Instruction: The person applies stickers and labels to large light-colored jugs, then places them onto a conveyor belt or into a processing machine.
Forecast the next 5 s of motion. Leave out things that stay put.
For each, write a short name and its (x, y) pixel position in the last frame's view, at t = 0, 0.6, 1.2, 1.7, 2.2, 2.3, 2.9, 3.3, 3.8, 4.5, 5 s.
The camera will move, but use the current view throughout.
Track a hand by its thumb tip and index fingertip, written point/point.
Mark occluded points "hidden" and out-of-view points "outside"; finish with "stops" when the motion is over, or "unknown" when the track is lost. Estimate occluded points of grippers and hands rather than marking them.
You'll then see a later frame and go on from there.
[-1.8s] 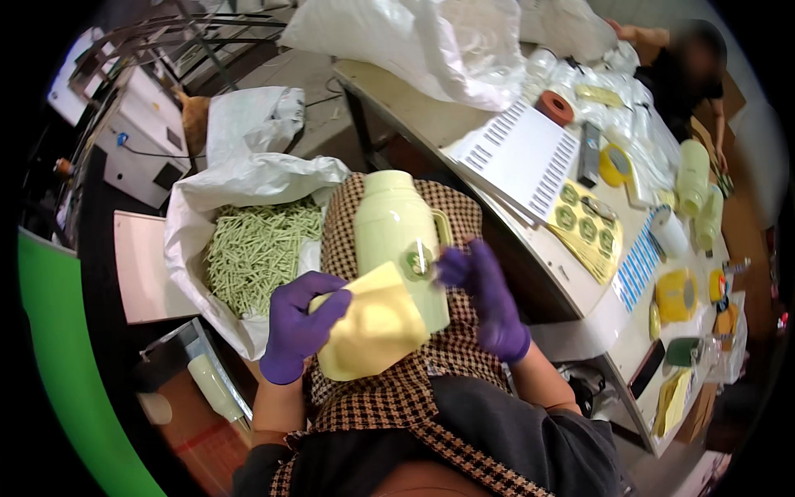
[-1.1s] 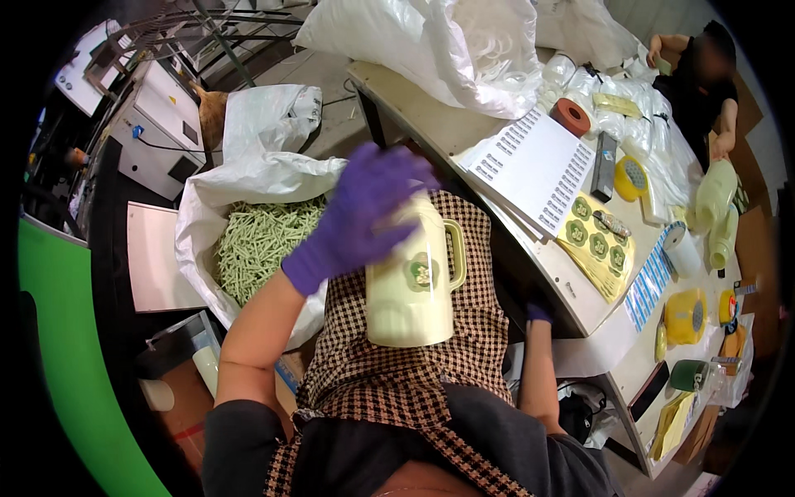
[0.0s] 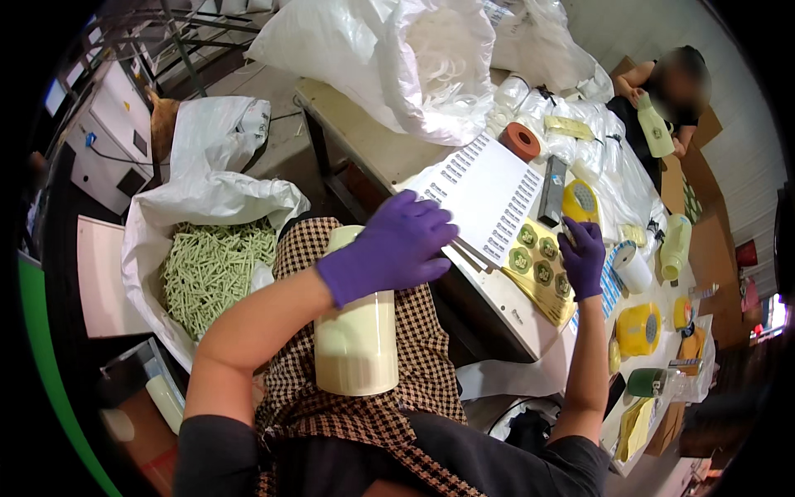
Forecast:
pale green plastic jug: (355, 321) (355, 321) (357, 312) (359, 313) (362, 310) (361, 310) (513, 207) hidden hidden hidden hidden
pale green plastic jug: (165, 400) (165, 400) (165, 400) (165, 400) (165, 400) (165, 400) (165, 400) (178, 405) (137, 420) (147, 408) (214, 334)
small black-text logo label: hidden hidden (396, 282) (365, 287) (369, 284) (369, 284) hidden hidden hidden hidden hidden
left hand: (438, 258)/(444, 223) (426, 267)/(444, 223) (331, 239)/(341, 216) (348, 277)/(345, 234) (349, 283)/(339, 233) (335, 286)/(324, 233) (211, 370)/(209, 357) (203, 432)/(215, 430) (155, 449)/(149, 449) (178, 415)/(149, 429) (289, 351)/(265, 339)
right hand: (558, 238)/(562, 220) (459, 197)/(463, 189) (427, 297)/(415, 275) (396, 313)/(377, 293) (463, 282)/(455, 254) (468, 275)/(486, 228) (470, 273)/(483, 237) (490, 231)/(494, 206) (493, 230)/(488, 209) (321, 344)/(294, 339) (300, 372)/(272, 350)

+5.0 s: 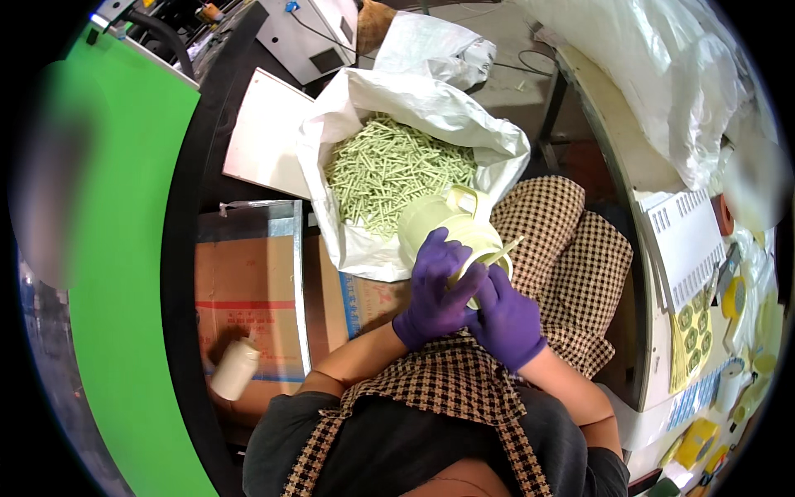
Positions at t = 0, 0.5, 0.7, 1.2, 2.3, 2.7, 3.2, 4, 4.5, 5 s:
pale green plastic jug: (447, 234) (447, 193) (400, 160) (454, 227) (438, 220) (438, 224) (509, 211) (559, 253) (565, 258) (565, 260)
blue and white barcode sticker: hidden hidden hidden hidden hidden hidden hidden (676, 402) (613, 231) (610, 228)
left hand: (488, 286)/(482, 264) (460, 212)/(436, 164) (406, 182)/(349, 131) (470, 259)/(439, 201) (493, 277)/(491, 216) (494, 278)/(494, 217) (501, 290)/(516, 269) (511, 329)/(526, 338) (517, 331)/(537, 347) (517, 336)/(537, 349)
right hand: (474, 310)/(466, 276) (483, 289)/(477, 250) (642, 212)/(648, 189) (700, 108)/(703, 98) (487, 261)/(477, 252) (491, 280)/(486, 268) (570, 354)/(580, 339) (672, 406)/(677, 407) (627, 229)/(619, 233) (618, 225)/(613, 235)

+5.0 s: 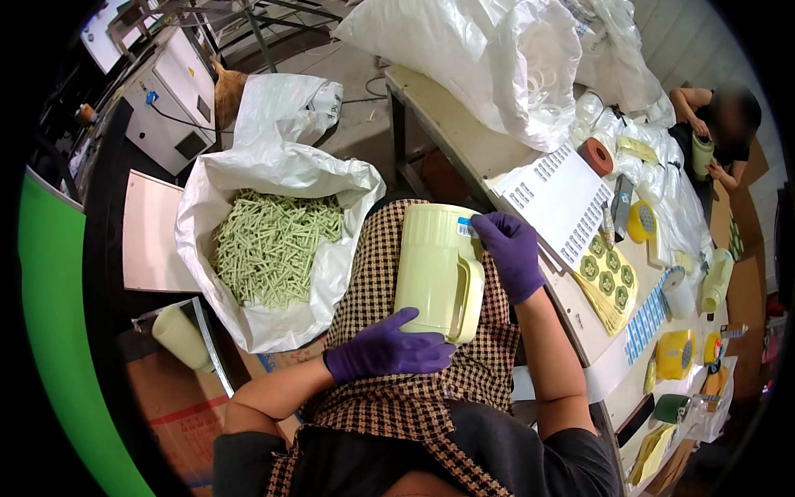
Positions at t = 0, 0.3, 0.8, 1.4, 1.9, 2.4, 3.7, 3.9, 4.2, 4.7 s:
pale green plastic jug: (437, 271) (431, 268) (433, 283) (431, 285) (427, 286) (427, 286) (428, 275) (428, 275) (428, 275) (433, 293)
blue and white barcode sticker: (466, 226) (448, 189) hidden hidden hidden hidden hidden hidden hidden hidden
left hand: (420, 356)/(445, 360) (406, 344)/(414, 307) (407, 217)/(405, 184) (403, 382)/(409, 369) (405, 383)/(420, 375) (384, 378)/(400, 373) (566, 310)/(589, 279) (561, 311)/(584, 282) (560, 314)/(586, 283) (505, 213)/(486, 200)
right hand: (473, 220)/(473, 231) (499, 208)/(514, 188) (475, 368)/(469, 320) (460, 338)/(462, 309) (453, 346)/(448, 319) (455, 345)/(449, 319) (606, 281)/(609, 267) (600, 278)/(601, 264) (595, 273)/(594, 253) (590, 303)/(597, 277)

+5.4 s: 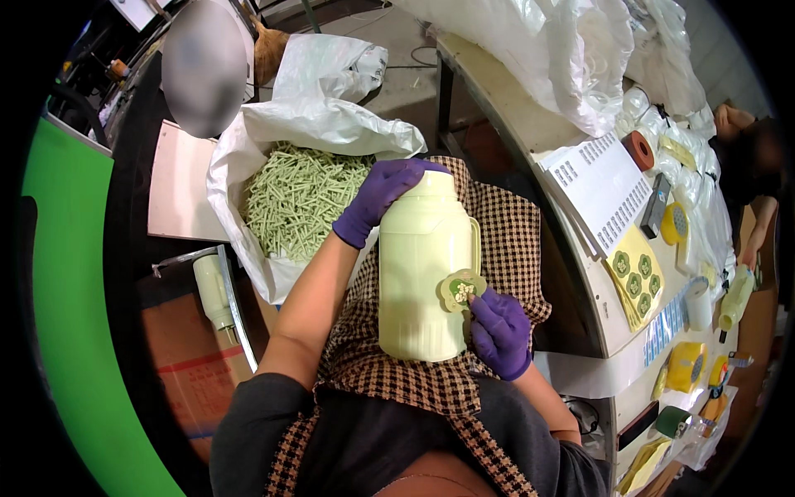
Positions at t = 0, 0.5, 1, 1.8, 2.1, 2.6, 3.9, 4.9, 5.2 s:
pale green plastic jug: (426, 267) (441, 268) (474, 267) (474, 267) (474, 267) (474, 269) (483, 274) (741, 206) hidden
small black-text logo label: hidden hidden hidden (593, 249) (565, 252) (498, 259) (499, 260) hidden hidden
green flower-shaped sticker: (461, 291) (481, 281) hidden hidden hidden hidden hidden hidden hidden
left hand: (421, 171)/(440, 176) (458, 175)/(458, 178) (574, 235)/(594, 236) (577, 243)/(582, 239) (586, 208)/(600, 191) (485, 204)/(491, 175) (486, 257)/(498, 180) (392, 225)/(394, 197) (265, 335)/(265, 329)
right hand: (471, 319)/(469, 298) (528, 314)/(533, 285) (605, 266)/(609, 256) (595, 258)/(600, 252) (640, 255)/(641, 239) (514, 281)/(509, 260) (529, 284)/(521, 262) (694, 253)/(707, 230) (603, 211)/(610, 188)

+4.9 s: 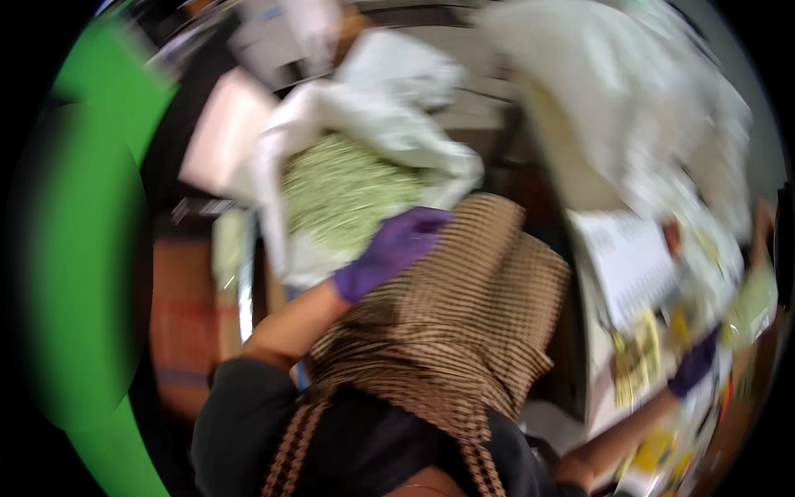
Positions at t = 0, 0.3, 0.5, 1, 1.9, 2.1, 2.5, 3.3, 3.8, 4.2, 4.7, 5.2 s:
pale green plastic jug: (749, 308) hidden hidden hidden (722, 334) (722, 334) (722, 334) (722, 334) hidden hidden hidden hidden
pale green plastic jug: hidden (231, 421) (227, 418) (222, 410) (385, 277) (366, 247) (392, 238) (403, 208) (424, 213) (409, 220) (389, 232) (364, 214)
left hand: (429, 246)/(439, 220) (268, 311)/(269, 305) (232, 370)/(230, 368) (248, 387)/(237, 379) (390, 290)/(402, 224) (414, 300)/(393, 232) (425, 291)/(424, 240) (396, 255)/(366, 244) (415, 271)/(406, 241) (423, 264)/(409, 192) (418, 276)/(403, 188) (427, 282)/(441, 212)
right hand: (695, 343)/(713, 324) (623, 285)/(635, 264) (593, 274)/(593, 249) (544, 278)/(543, 262) (409, 292)/(416, 274) (396, 299)/(406, 266) (418, 298)/(411, 279) (641, 168)/(644, 164) (660, 180)/(661, 181) (508, 268)/(506, 244) (457, 283)/(459, 270) (431, 269)/(424, 261)

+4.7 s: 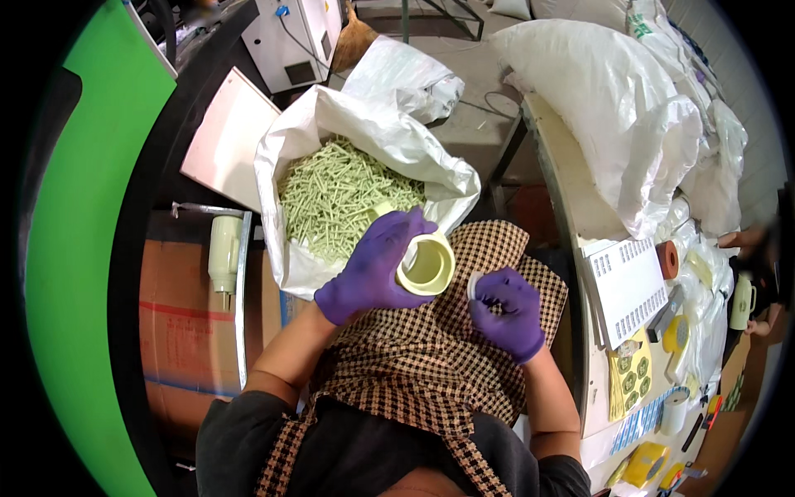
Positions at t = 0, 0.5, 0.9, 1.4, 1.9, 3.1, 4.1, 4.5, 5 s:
pale green plastic jug: (416, 255) (387, 232) (392, 232) (406, 233) (511, 287) (501, 289) (506, 300) (528, 289) (505, 310)
blue and white barcode sticker: hidden hidden hidden hidden hidden (615, 432) (550, 273) (561, 232) hidden
left hand: (428, 293)/(422, 206) (436, 300)/(457, 233) (441, 303)/(472, 241) (449, 306)/(465, 258) (449, 364)/(478, 383) (455, 370)/(473, 380) (459, 368)/(488, 391) (462, 359)/(493, 357) (513, 234)/(522, 231)
right hand: (467, 302)/(470, 290) (440, 287)/(434, 278) (449, 295)/(439, 281) (434, 302)/(431, 288) (576, 408)/(590, 399) (608, 436)/(617, 434) (557, 268)/(554, 273) (576, 280)/(589, 273) (500, 366)/(533, 336)

